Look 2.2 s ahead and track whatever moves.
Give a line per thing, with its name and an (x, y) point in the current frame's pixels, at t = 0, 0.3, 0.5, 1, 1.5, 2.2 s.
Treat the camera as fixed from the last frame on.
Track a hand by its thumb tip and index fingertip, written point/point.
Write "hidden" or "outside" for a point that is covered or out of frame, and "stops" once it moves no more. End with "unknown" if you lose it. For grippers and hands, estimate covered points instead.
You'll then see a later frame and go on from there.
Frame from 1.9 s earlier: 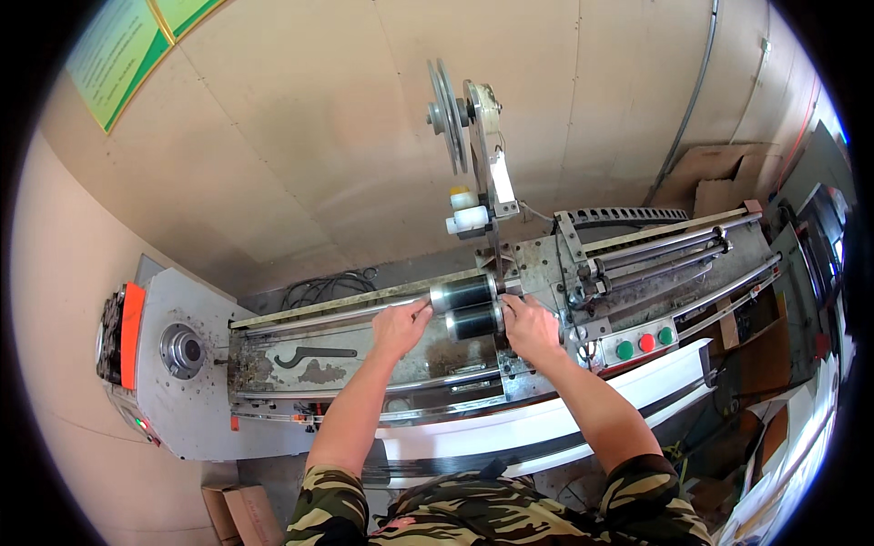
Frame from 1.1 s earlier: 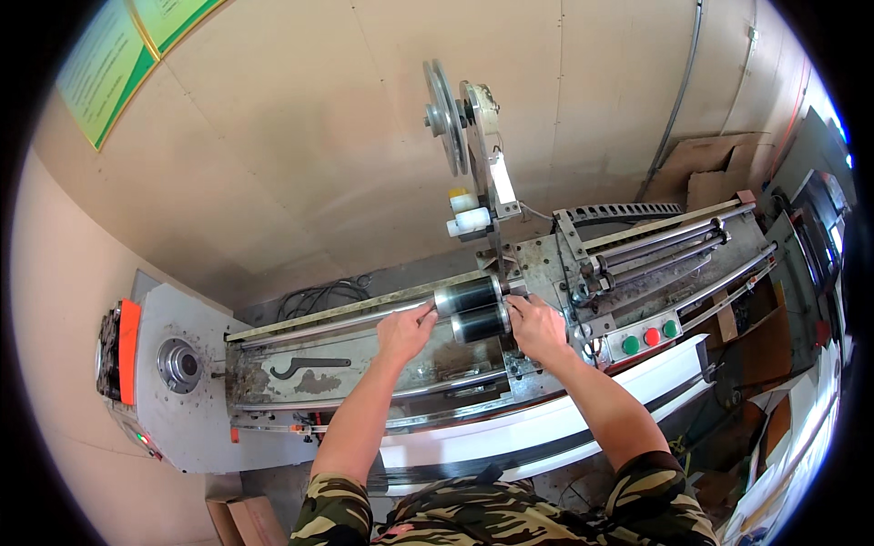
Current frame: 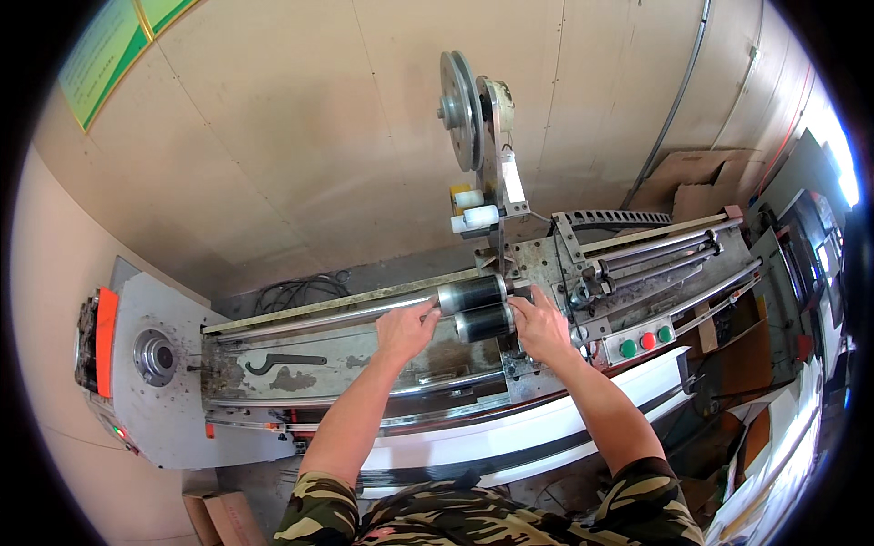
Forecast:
thin dark rod: (442, 314) (443, 314) (443, 314) (454, 312) (475, 308) (426, 306)
left hand: (439, 314)/(435, 301) (440, 313)/(436, 300) (440, 314)/(436, 300) (450, 311)/(449, 300) (470, 310)/(469, 305) (359, 340)/(360, 325)
right hand: (516, 311)/(511, 300) (518, 311)/(512, 300) (519, 310)/(513, 299) (534, 305)/(533, 293) (498, 331)/(496, 322) (435, 318)/(435, 316)

